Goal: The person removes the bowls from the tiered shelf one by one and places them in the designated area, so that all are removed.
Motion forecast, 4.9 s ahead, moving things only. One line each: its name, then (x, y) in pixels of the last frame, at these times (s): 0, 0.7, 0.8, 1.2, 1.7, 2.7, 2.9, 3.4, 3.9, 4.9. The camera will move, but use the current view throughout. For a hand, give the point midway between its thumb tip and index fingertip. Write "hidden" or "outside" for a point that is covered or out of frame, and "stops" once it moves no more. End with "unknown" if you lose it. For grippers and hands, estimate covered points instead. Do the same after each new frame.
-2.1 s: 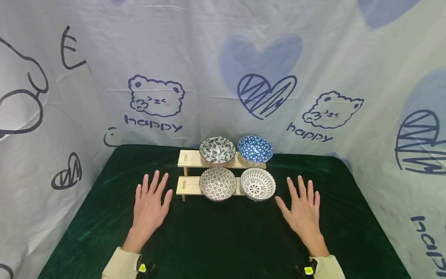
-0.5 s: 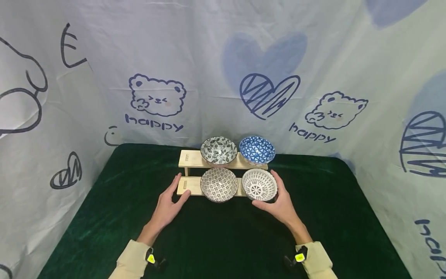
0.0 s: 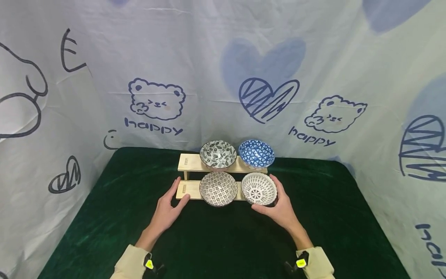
white bowl with radial pattern: (259, 189) (259, 189) (259, 189) (259, 189) (259, 189) (270, 187) (275, 186) (281, 184) (289, 181) (284, 174)
right hand: (259, 186) (259, 186) (259, 186) (259, 186) (259, 187) (270, 184) (274, 183) (280, 181) (287, 178) (283, 172)

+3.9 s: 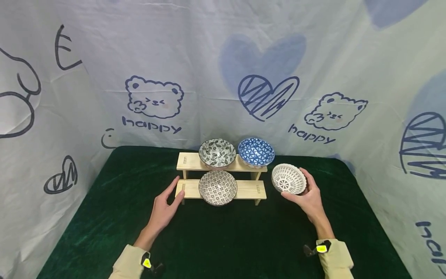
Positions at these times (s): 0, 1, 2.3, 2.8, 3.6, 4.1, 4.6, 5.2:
right hand: (287, 177) (283, 170) (285, 172) (288, 177) (283, 190) (274, 192) (261, 191) (251, 187)

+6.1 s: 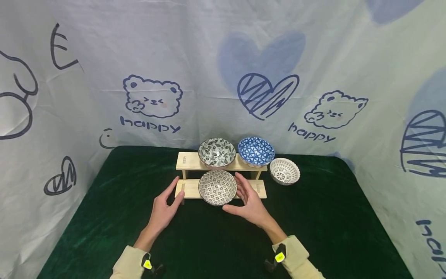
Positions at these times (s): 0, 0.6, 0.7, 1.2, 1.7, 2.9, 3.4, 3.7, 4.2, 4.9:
brown lattice-patterned bowl: (217, 188) (217, 187) (217, 187) (217, 187) (218, 187) (225, 188) (232, 188) (237, 189) (245, 190) (262, 190)
right hand: (228, 185) (221, 184) (221, 184) (220, 184) (221, 184) (227, 186) (234, 186) (239, 186) (247, 187) (262, 188)

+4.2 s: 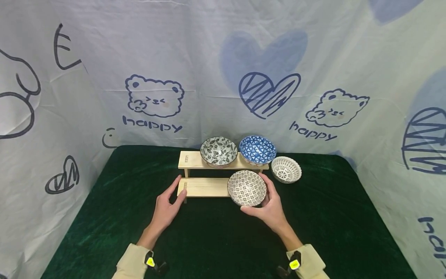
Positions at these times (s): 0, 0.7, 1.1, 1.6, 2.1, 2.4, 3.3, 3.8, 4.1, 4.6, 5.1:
brown lattice-patterned bowl: (247, 188) (263, 189) (271, 188) (279, 185) (286, 181) (291, 176) (301, 165) (308, 161) (312, 162) (320, 165) (321, 171)
right hand: (249, 186) (263, 187) (270, 187) (279, 184) (285, 180) (290, 175) (299, 165) (305, 161) (308, 162) (315, 165) (317, 170)

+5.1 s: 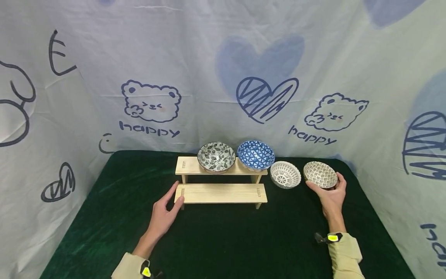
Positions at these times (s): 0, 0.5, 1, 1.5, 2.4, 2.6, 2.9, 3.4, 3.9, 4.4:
right hand: (317, 174) (317, 175) (318, 175) (317, 175) (318, 174) (320, 174) (326, 171) (318, 164) (285, 165) (267, 160)

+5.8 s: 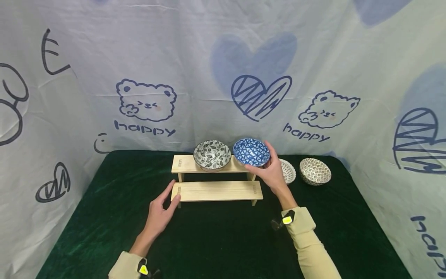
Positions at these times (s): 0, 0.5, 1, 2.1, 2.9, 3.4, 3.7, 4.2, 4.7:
blue patterned bowl: (252, 153) (252, 153) (256, 153) (268, 157) (275, 162) (280, 167) (284, 170) (286, 177) (289, 188)
right hand: (253, 152) (254, 153) (257, 152) (268, 157) (275, 161) (281, 165) (284, 168) (286, 176) (288, 186)

